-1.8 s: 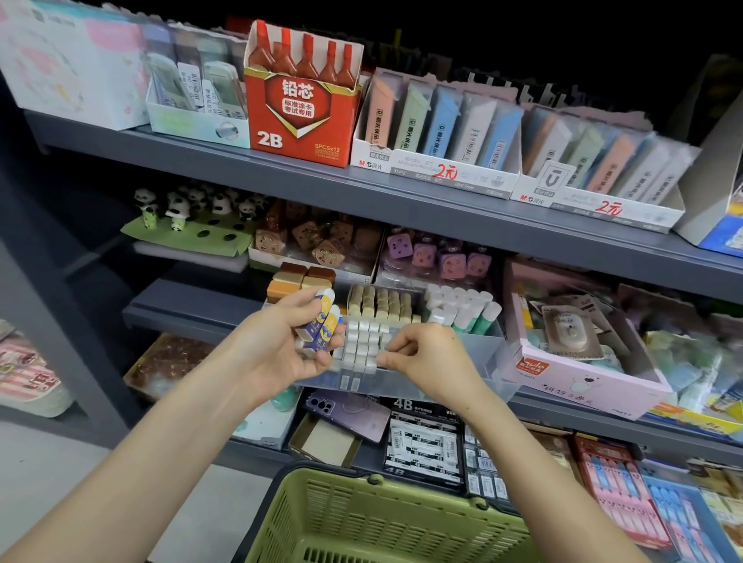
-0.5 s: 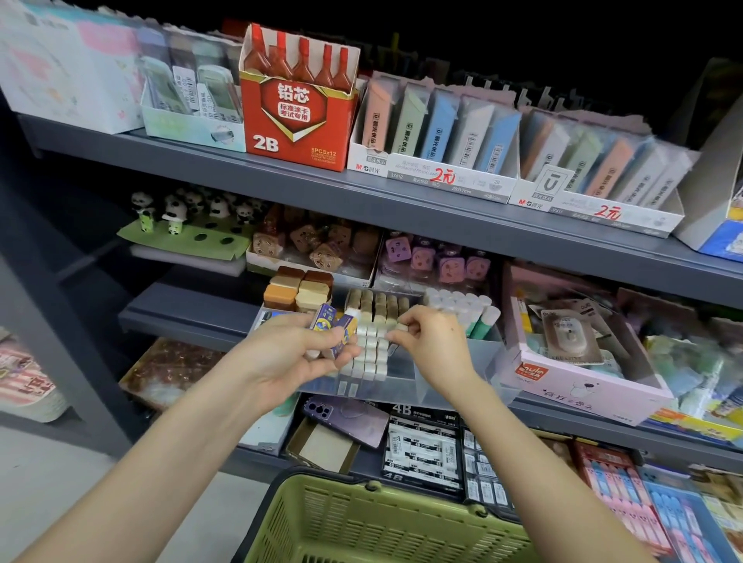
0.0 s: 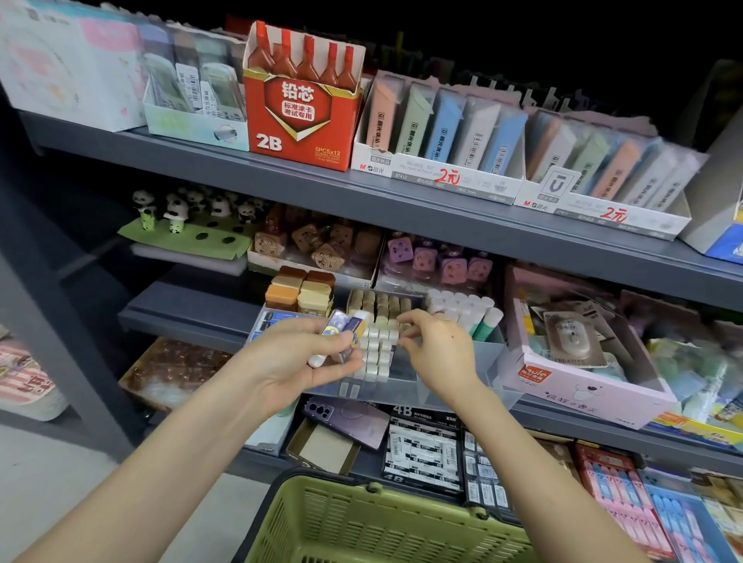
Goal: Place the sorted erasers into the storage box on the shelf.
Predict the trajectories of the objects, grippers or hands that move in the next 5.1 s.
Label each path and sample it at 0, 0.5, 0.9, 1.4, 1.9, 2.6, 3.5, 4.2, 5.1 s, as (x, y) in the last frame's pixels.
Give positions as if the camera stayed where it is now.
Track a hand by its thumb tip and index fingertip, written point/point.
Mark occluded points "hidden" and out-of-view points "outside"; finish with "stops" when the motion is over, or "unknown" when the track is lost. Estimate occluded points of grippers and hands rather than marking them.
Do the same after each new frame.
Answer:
purple and yellow eraser: hidden (410, 332) (399, 346) hidden hidden hidden hidden hidden hidden
purple and yellow eraser: hidden (344, 338) (346, 331) (362, 346) (392, 351) (402, 352) hidden hidden hidden
left hand: (354, 341)/(358, 337) (361, 326)/(370, 334) (343, 332)/(354, 328) (367, 346)/(359, 338) (379, 343)/(389, 338) (371, 365)/(380, 349) (336, 391)/(342, 373) outside/(237, 541) outside/(239, 536)
right hand: (404, 329)/(396, 310) (422, 320)/(424, 319) (400, 343)/(397, 331) (389, 337)/(385, 313) (398, 364)/(391, 349) (395, 352)/(399, 336) (418, 391)/(425, 379) outside outside

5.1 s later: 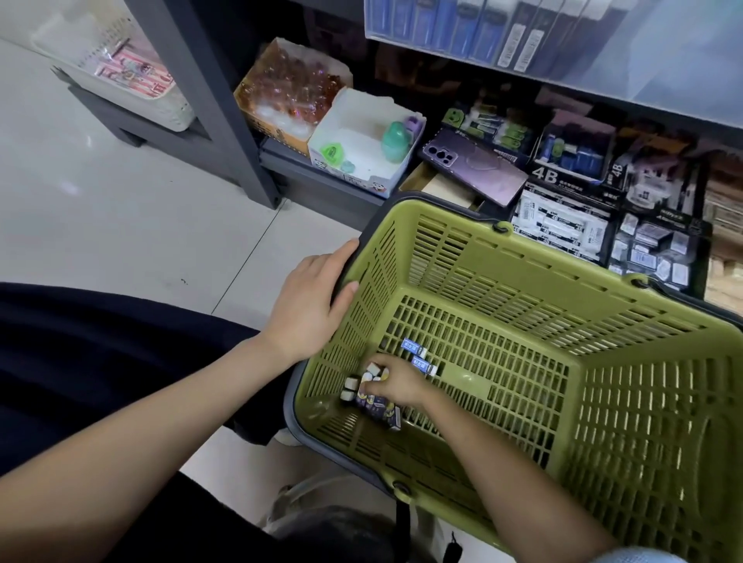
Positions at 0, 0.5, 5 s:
handful of purple and yellow erasers: (377, 397) (430, 352) hidden
left hand: (354, 281)/(351, 240) (381, 255)/(373, 235) outside
right hand: (357, 386)/(362, 366) (415, 326)/(425, 318) outside

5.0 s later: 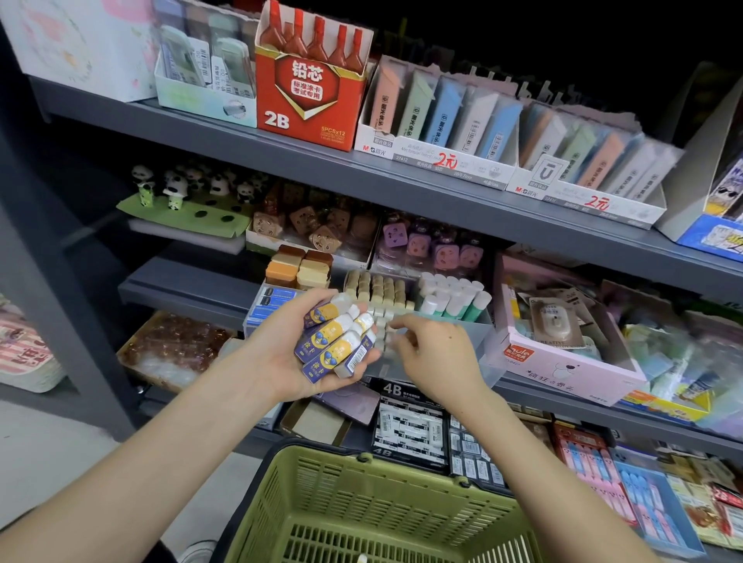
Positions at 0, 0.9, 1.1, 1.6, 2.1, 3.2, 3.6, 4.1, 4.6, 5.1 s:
handful of purple and yellow erasers: (334, 339) (339, 334) (338, 335) (349, 344) (334, 334) (349, 340) (345, 344) (328, 328) (337, 329) (334, 326)
purple and yellow eraser: hidden hidden hidden hidden hidden hidden (425, 306) (394, 335) hidden hidden
left hand: (349, 296)/(371, 313) (360, 306)/(374, 313) (359, 305)/(373, 312) (374, 314)/(388, 329) (352, 303)/(366, 319) (367, 313)/(383, 328) (364, 319)/(377, 331) (343, 310)/(352, 310) (353, 323)/(363, 318) (360, 318)/(366, 321)
right hand: (397, 327)/(387, 316) (398, 300)/(408, 313) (397, 303)/(401, 312) (374, 316)/(366, 313) (434, 314)/(441, 325) (391, 316)/(383, 305) (441, 299)/(436, 297) (387, 328)/(397, 329) (402, 314)/(397, 304) (432, 302)/(431, 306)

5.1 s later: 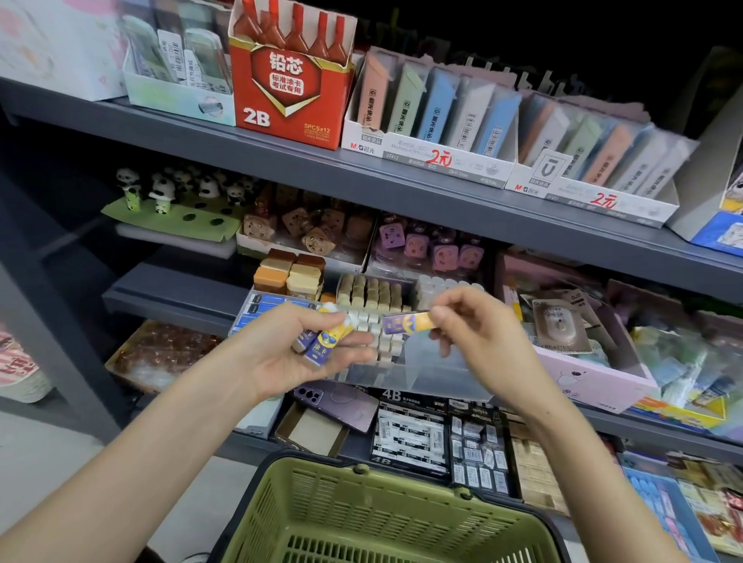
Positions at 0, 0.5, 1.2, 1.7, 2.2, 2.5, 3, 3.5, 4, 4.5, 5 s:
handful of purple and yellow erasers: (324, 335) (314, 333) (344, 345) (338, 332) (347, 338) hidden hidden hidden hidden hidden hidden
purple and yellow eraser: (409, 323) (403, 347) hidden hidden hidden hidden hidden hidden hidden hidden hidden
purple and yellow eraser: hidden hidden hidden (428, 340) (405, 358) hidden hidden hidden hidden hidden hidden
purple and yellow eraser: hidden hidden hidden hidden hidden (377, 337) (457, 323) (447, 333) (415, 320) (408, 316) hidden
purple and yellow eraser: hidden hidden hidden hidden hidden (342, 329) (372, 296) (387, 302) (375, 296) (380, 293) (410, 309)
left hand: (351, 327)/(358, 329) (338, 316)/(343, 317) (371, 341)/(379, 338) (357, 326)/(362, 329) (363, 343)/(351, 327) (370, 342)/(372, 336) (399, 302)/(388, 309) (418, 319)/(385, 293) (402, 315)/(371, 279) (407, 305)/(380, 293) (412, 312)/(424, 293)
right hand: (428, 309)/(425, 314) (399, 330)/(403, 343) (378, 336)/(369, 310) (435, 322)/(434, 322) (392, 353)/(392, 350) (404, 343)/(399, 321) (460, 319)/(473, 302) (447, 326)/(456, 312) (410, 308)/(415, 295) (414, 313)/(408, 304) (423, 305)/(424, 294)

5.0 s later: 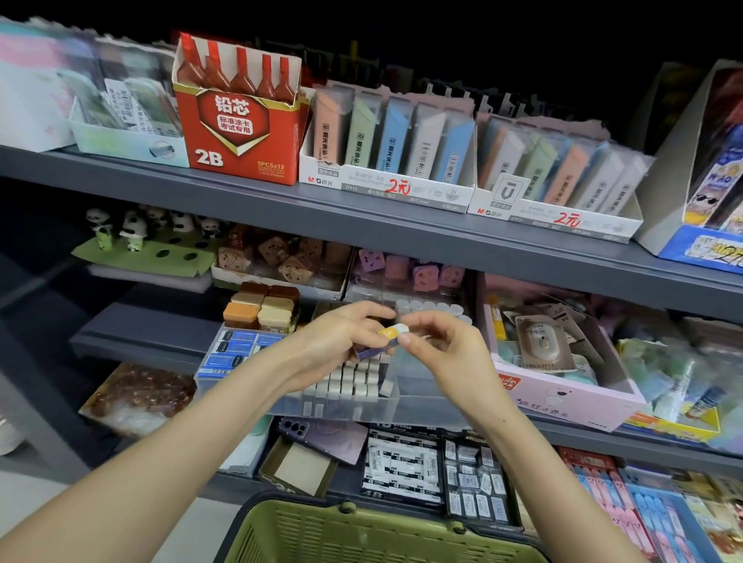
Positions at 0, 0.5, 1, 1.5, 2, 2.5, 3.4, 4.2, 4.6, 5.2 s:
purple and yellow eraser: (382, 339) (388, 354) hidden hidden hidden hidden hidden hidden hidden hidden
purple and yellow eraser: hidden hidden hidden outside outside outside outside outside outside (397, 547)
purple and yellow eraser: hidden hidden outside outside hidden hidden hidden hidden hidden (290, 531)
left hand: (384, 341)/(398, 320) (366, 371)/(379, 360) (325, 392)/(330, 377) outside outside outside outside outside outside (356, 536)/(352, 540)
right hand: (395, 334)/(394, 323) (391, 343)/(390, 331) (390, 361)/(390, 356) outside outside outside outside outside outside (345, 553)/(342, 535)

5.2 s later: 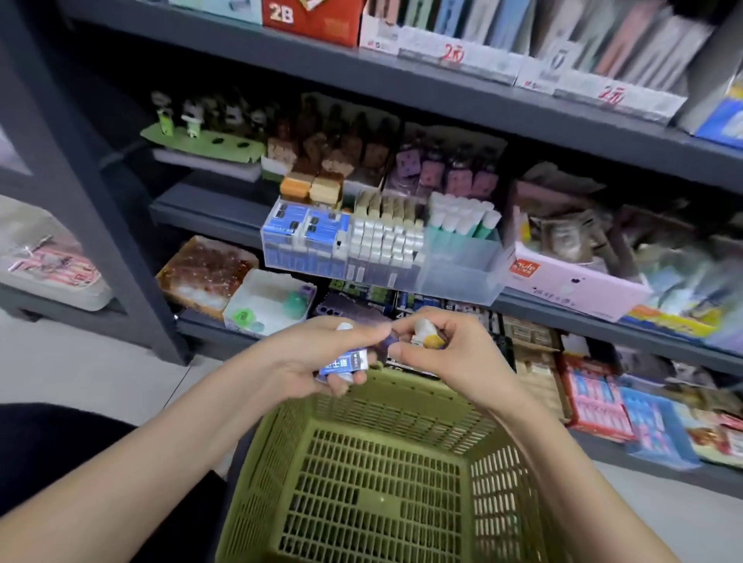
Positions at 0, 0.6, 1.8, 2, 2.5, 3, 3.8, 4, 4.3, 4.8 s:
pair of blue and white erasers: (345, 363) (382, 293) hidden hidden hidden hidden hidden hidden hidden hidden
purple and yellow eraser: (371, 405) (457, 245) (425, 235) (427, 236) (420, 253) hidden hidden hidden hidden hidden
purple and yellow eraser: (428, 335) (498, 238) (453, 205) (452, 204) (432, 225) (455, 227) (449, 221) (442, 229) (428, 239) (429, 233)
purple and yellow eraser: (345, 330) hidden (396, 286) (391, 288) (392, 289) (389, 284) (389, 285) (390, 290) (383, 291) (383, 289)
left hand: (397, 330)/(389, 348) (417, 264)/(425, 275) (407, 269)/(424, 244) (400, 272)/(419, 247) (399, 271)/(421, 247) (400, 268)/(419, 244) (402, 270)/(421, 238) (398, 274)/(423, 251) stops
right hand: (386, 348)/(384, 337) (467, 242)/(474, 265) (435, 220)/(455, 229) (434, 218)/(457, 225) (418, 234)/(427, 235) (437, 232)/(436, 229) (440, 212)/(457, 205) (437, 213)/(450, 219) (427, 217)/(436, 234) (417, 218)/(429, 214)

